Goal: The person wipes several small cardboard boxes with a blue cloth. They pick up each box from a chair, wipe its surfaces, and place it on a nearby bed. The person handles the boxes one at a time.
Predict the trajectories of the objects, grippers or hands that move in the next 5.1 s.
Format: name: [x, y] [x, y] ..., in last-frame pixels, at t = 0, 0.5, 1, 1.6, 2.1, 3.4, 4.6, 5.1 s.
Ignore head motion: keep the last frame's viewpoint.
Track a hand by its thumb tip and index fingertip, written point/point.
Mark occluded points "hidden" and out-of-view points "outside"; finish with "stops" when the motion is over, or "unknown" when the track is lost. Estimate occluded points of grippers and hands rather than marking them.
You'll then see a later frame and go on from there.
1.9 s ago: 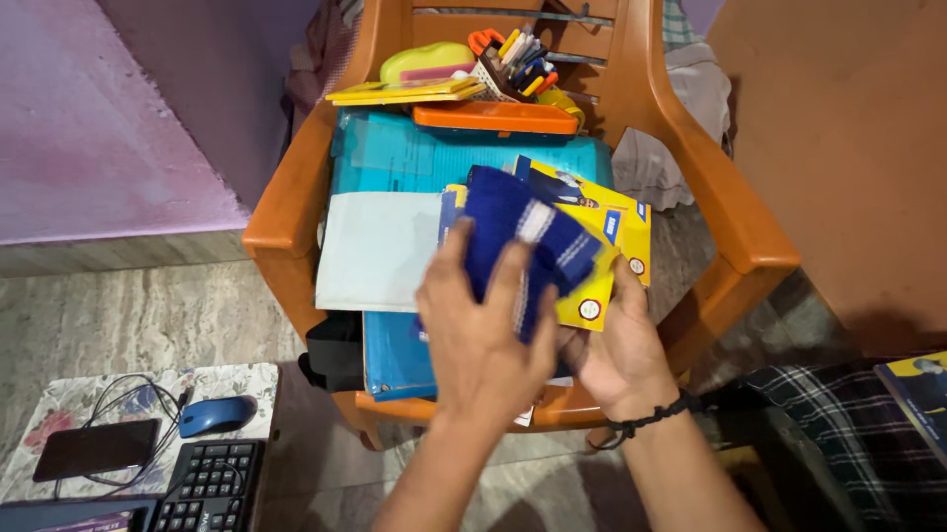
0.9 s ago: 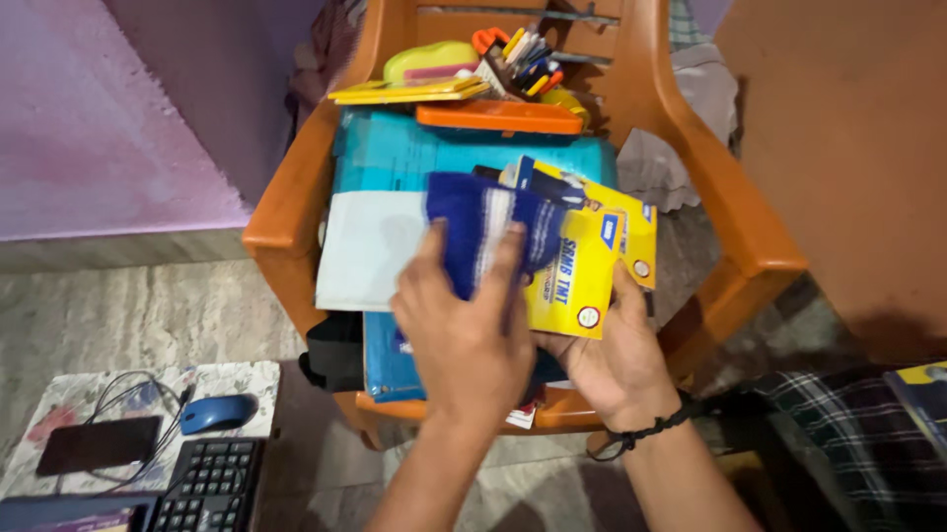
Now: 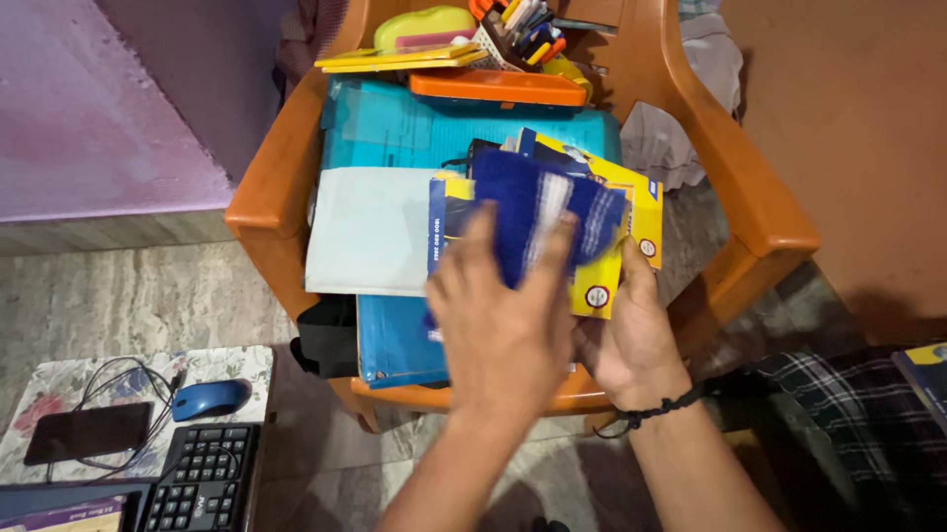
blue cloth with white stripes: [536, 222] [455, 215] [501, 246] [682, 321] [600, 260] [513, 261] [578, 285] [481, 239]
yellow SRMB TMT booklet-like box: [530, 247] [545, 250] [596, 252] [620, 213] [598, 241] [621, 255] [604, 280] [714, 219]
left hand: [556, 284]/[562, 216] [495, 249]/[467, 198] [555, 284]/[519, 221] [652, 389]/[694, 292] [671, 342]/[604, 211] [545, 289]/[515, 232] [565, 331]/[577, 234] [504, 268]/[451, 190]
right hand: [630, 236]/[576, 219] [643, 230]/[587, 211] [662, 233]/[657, 240] [726, 210]/[639, 195] [682, 241]/[601, 216] [591, 265]/[592, 232] [658, 233]/[601, 226] [765, 221]/[744, 196]

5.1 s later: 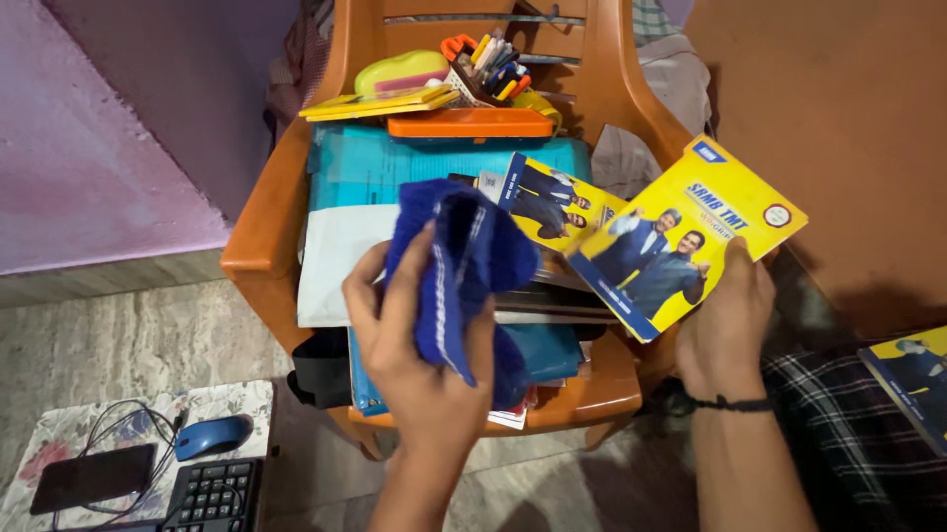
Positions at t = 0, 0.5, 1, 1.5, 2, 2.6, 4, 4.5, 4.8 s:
blue cloth with white stripes: [459, 273] [429, 274] [366, 275] [568, 291] [566, 326] [436, 177] [380, 173] stops
yellow SRMB TMT booklet-like box: [687, 236] [559, 264] [566, 245] [548, 274] [617, 240] [610, 260] outside outside outside
left hand: [482, 298]/[427, 231] [460, 285]/[399, 245] [415, 280]/[337, 240] [562, 338]/[578, 251] [556, 376]/[580, 312] [459, 229]/[485, 144] outside/[917, 344] [946, 433]/[895, 341] outside/[896, 343]
right hand: [733, 237]/[713, 213] [602, 248]/[580, 245] [614, 237]/[589, 231] [601, 267]/[582, 238] [670, 236]/[631, 218] [675, 252]/[647, 231] outside outside outside

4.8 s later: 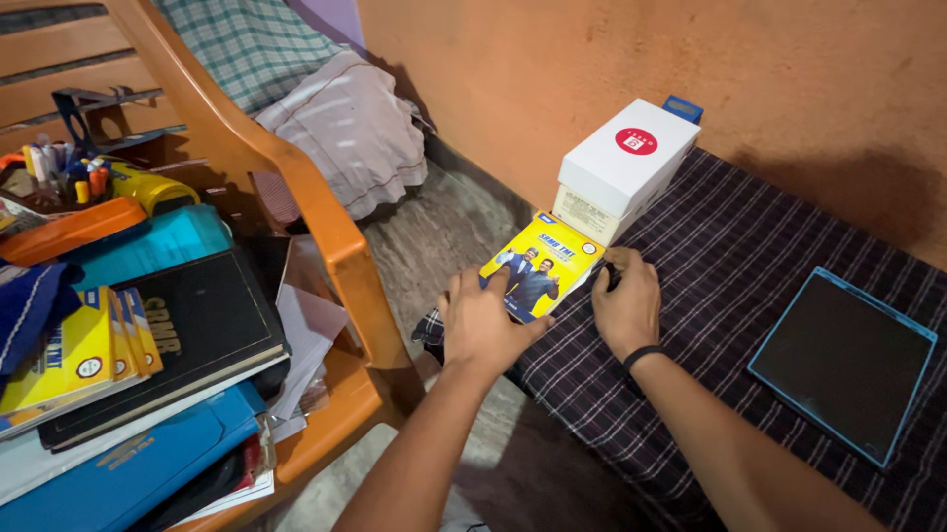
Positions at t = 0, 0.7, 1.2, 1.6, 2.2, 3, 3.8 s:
blue cloth with white stripes: [27, 310] [27, 310] [69, 277] outside outside [211, 334] [299, 330]
yellow SRMB TMT booklet-like box: [540, 267] [508, 289] stops
second yellow SRMB TMT booklet-like box: [47, 359] [47, 359] [23, 366] [69, 353] [133, 292] [138, 428] [197, 427]
left hand: [548, 325]/[502, 270] [60, 342]/outside outside outside outside outside [117, 482]/[76, 415]
right hand: [601, 271]/[608, 254] [544, 276]/[547, 255] [45, 368]/[83, 312] [120, 354]/[159, 317] [190, 270]/[194, 260] [104, 503]/[127, 402] [223, 369]/[144, 376]

